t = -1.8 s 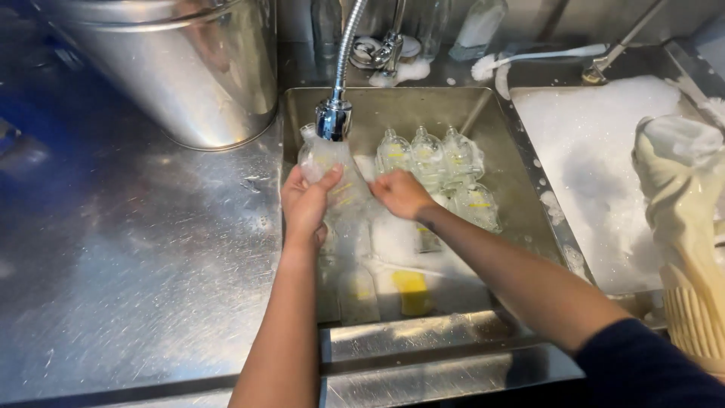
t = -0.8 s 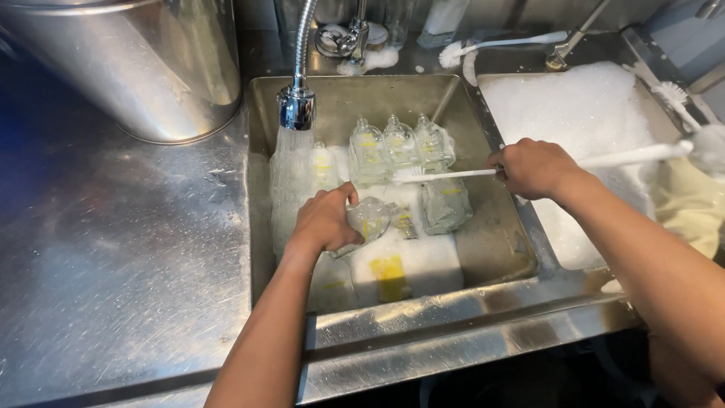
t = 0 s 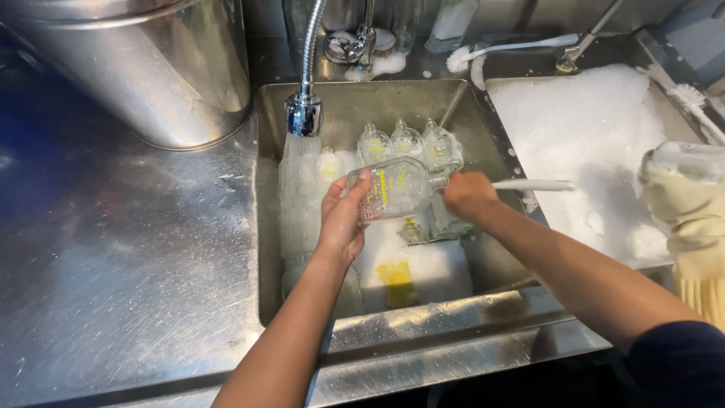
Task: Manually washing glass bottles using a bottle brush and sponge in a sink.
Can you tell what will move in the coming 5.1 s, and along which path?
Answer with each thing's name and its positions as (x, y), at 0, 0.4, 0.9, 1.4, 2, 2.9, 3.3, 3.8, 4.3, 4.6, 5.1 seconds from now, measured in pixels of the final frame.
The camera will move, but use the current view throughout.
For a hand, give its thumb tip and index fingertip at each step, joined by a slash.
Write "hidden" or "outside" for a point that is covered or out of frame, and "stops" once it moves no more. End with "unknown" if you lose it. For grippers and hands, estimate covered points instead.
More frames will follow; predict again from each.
clear flat glass bottle with yellow print: (391, 188) (361, 199) (348, 188) (355, 199) (365, 201) (364, 186) (368, 187) (371, 185) (364, 183) stops
long white bottle brush: (476, 185) (560, 145) (534, 154) (541, 177) (487, 179) (509, 153) (492, 167) (494, 164) (478, 173) (479, 169) (485, 168)
left hand: (367, 173)/(353, 175) (356, 177)/(347, 185) (336, 168)/(330, 173) (357, 181)/(311, 182) (364, 184)/(338, 188) (357, 164)/(329, 176) (363, 162)/(336, 171) (368, 161)/(344, 170) (362, 162)/(331, 166) stops
right hand: (440, 188)/(457, 201) (524, 154)/(506, 156) (521, 157)/(515, 157) (501, 182)/(491, 179) (442, 187)/(440, 189) (434, 159)/(458, 171) (415, 181)/(439, 187) (426, 170)/(449, 179) (418, 183)/(437, 187) (417, 186)/(437, 188) (429, 174)/(452, 181)

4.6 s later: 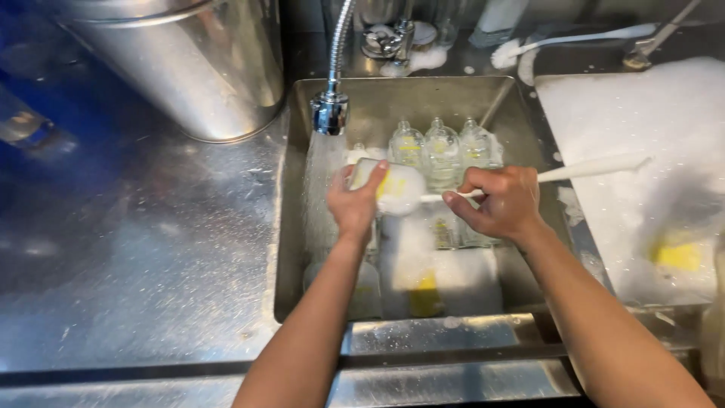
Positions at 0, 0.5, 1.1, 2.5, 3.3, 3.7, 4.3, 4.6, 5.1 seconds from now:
clear flat glass bottle with yellow print: (389, 186) (390, 189) (372, 183) (373, 187) (392, 177) (408, 187) (408, 182) (406, 174) (396, 180)
long white bottle brush: (515, 182) (521, 181) (527, 178) (540, 196) (550, 180) (515, 193) (539, 181) (568, 171) (552, 175)
left hand: (390, 163)/(358, 166) (392, 167)/(359, 166) (372, 158)/(338, 162) (358, 155)/(342, 176) (366, 156)/(361, 147) (393, 165)/(379, 152) (420, 172)/(396, 172) (412, 163)/(388, 173) (394, 158)/(374, 181)
right hand: (447, 194)/(469, 198) (462, 182)/(488, 191) (470, 180)/(493, 186) (460, 193)/(485, 211) (508, 149)/(525, 186) (465, 176)/(480, 193) (512, 150)/(520, 175) (533, 146)/(541, 173) (526, 152)/(540, 180)

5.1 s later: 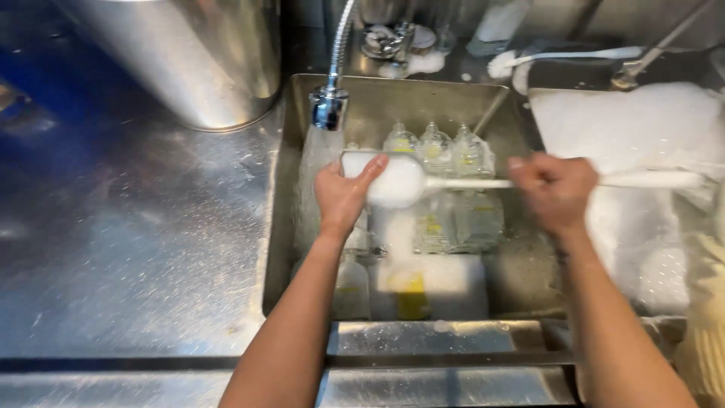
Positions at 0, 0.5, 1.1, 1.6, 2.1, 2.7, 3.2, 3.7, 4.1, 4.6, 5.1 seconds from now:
clear flat glass bottle with yellow print: (386, 179) (374, 185) (366, 184) (381, 185) (383, 183) (402, 179) (397, 177) (422, 194) (415, 192) (401, 200) (395, 196)
long white bottle brush: (538, 182) (519, 188) (504, 188) (493, 189) (494, 196) (549, 181) (523, 184) (527, 188) (529, 187) (507, 194) (522, 193)
left hand: (385, 157)/(364, 179) (376, 153)/(358, 164) (329, 167)/(320, 157) (330, 144)/(357, 156) (369, 149)/(366, 175) (394, 156)/(383, 163) (394, 156)/(374, 171) (425, 195)/(385, 152) (423, 184)/(390, 159) (404, 178)/(380, 163) (399, 174)/(375, 163)
right hand: (514, 159)/(526, 187) (467, 178)/(492, 197) (475, 177)/(493, 193) (479, 169)/(491, 192) (467, 175)/(481, 195) (553, 145)/(555, 191) (526, 160)/(545, 192) (504, 161)/(519, 190) (486, 179)/(509, 199) (454, 202)/(473, 210) (479, 199)/(492, 204)

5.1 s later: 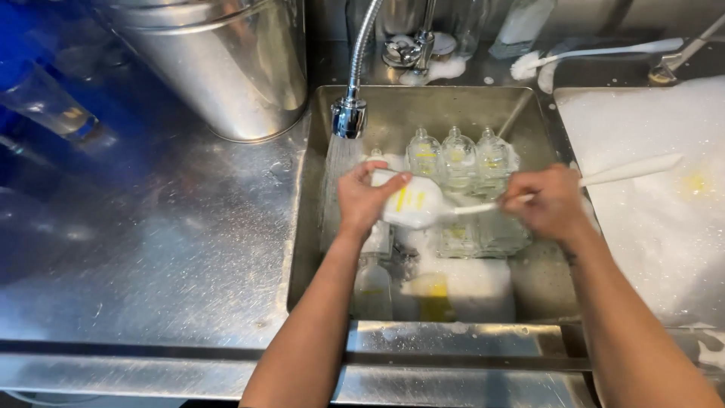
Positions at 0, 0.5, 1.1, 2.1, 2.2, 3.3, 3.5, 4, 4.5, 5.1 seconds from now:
clear flat glass bottle with yellow print: (409, 198) (407, 190) (416, 193) (410, 193) (404, 186) (411, 185) (397, 173) (416, 187) (405, 178) (403, 168)
long white bottle brush: (538, 194) (517, 206) (524, 207) (540, 202) (553, 188) (532, 203) (549, 188) (558, 192) (538, 197) (541, 193)
left hand: (412, 177)/(390, 167) (408, 190)/(383, 155) (413, 192)/(398, 153) (419, 188)/(387, 159) (417, 181)/(385, 157) (417, 186)/(386, 158) (401, 172)/(368, 149) (389, 158)/(396, 167) (391, 163)/(376, 159) (388, 165)/(362, 147)
right hand: (493, 200)/(508, 205) (480, 209)/(474, 203) (483, 213)/(485, 218) (496, 206)/(493, 201) (532, 185)/(529, 184) (484, 195)/(487, 195) (532, 164)/(547, 196) (517, 172)/(531, 192) (478, 199)/(493, 201) (508, 184)/(518, 192)

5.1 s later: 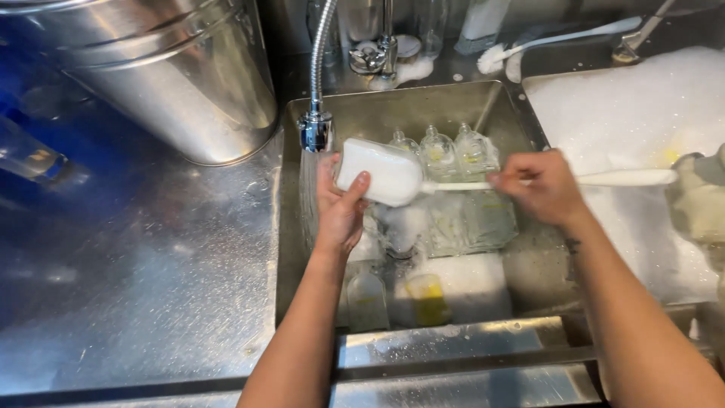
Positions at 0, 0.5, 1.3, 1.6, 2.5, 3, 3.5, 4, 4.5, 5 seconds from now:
clear flat glass bottle with yellow print: (382, 173) (389, 177) (391, 178) (392, 178) (402, 194) (406, 199) (410, 201) (388, 190) (380, 185) (372, 197)
long white bottle brush: (521, 184) (497, 194) (493, 193) (493, 194) (517, 187) (522, 177) (499, 167) (460, 142) (496, 214) (503, 193)
left hand: (366, 171)/(340, 156) (373, 176)/(346, 159) (377, 186)/(350, 162) (379, 187)/(350, 163) (397, 215)/(385, 182) (401, 219)/(389, 192) (409, 221)/(395, 201) (388, 205)/(372, 188) (365, 178)/(349, 162) (356, 172)/(341, 176)
right hand: (488, 179)/(498, 185) (458, 198)/(470, 201) (463, 181)/(480, 199) (470, 180)/(480, 197) (466, 181)/(482, 189) (455, 157)/(464, 155) (357, 89)/(355, 82) (385, 136)/(379, 97) (455, 193)/(460, 219) (438, 197)/(437, 196)

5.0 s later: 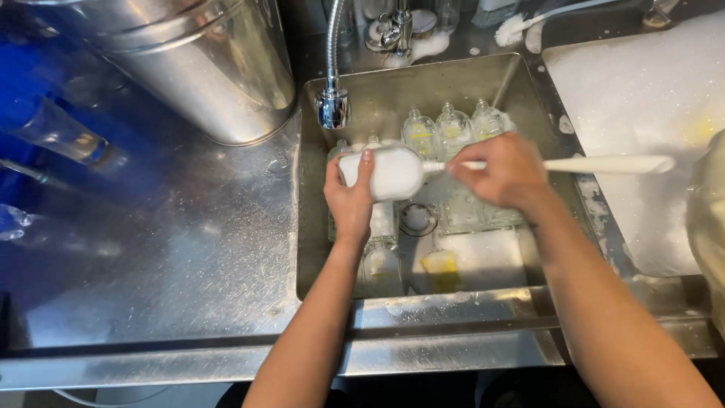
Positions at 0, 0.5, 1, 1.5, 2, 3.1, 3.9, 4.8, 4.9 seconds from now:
clear flat glass bottle with yellow print: (385, 172) (374, 173) (368, 172) (372, 176) (378, 189) (387, 185) stops
long white bottle brush: (515, 165) (518, 168) (517, 170) (509, 177) (496, 186) (493, 187) (494, 183) (526, 175) (535, 175)
left hand: (369, 148)/(356, 153) (360, 155)/(343, 158) (354, 154)/(337, 162) (362, 153)/(344, 158) (378, 160)/(359, 163) (348, 151)/(370, 167) (366, 148)/(367, 172) (375, 149)/(374, 176) (367, 149)/(368, 177)
right hand: (450, 171)/(449, 170) (500, 130)/(489, 161) (499, 128)/(484, 162) (468, 157)/(483, 171) (426, 199)/(456, 196) (442, 176)/(460, 189) (447, 179)/(463, 189) (481, 192)/(491, 186) (497, 185)/(504, 181)

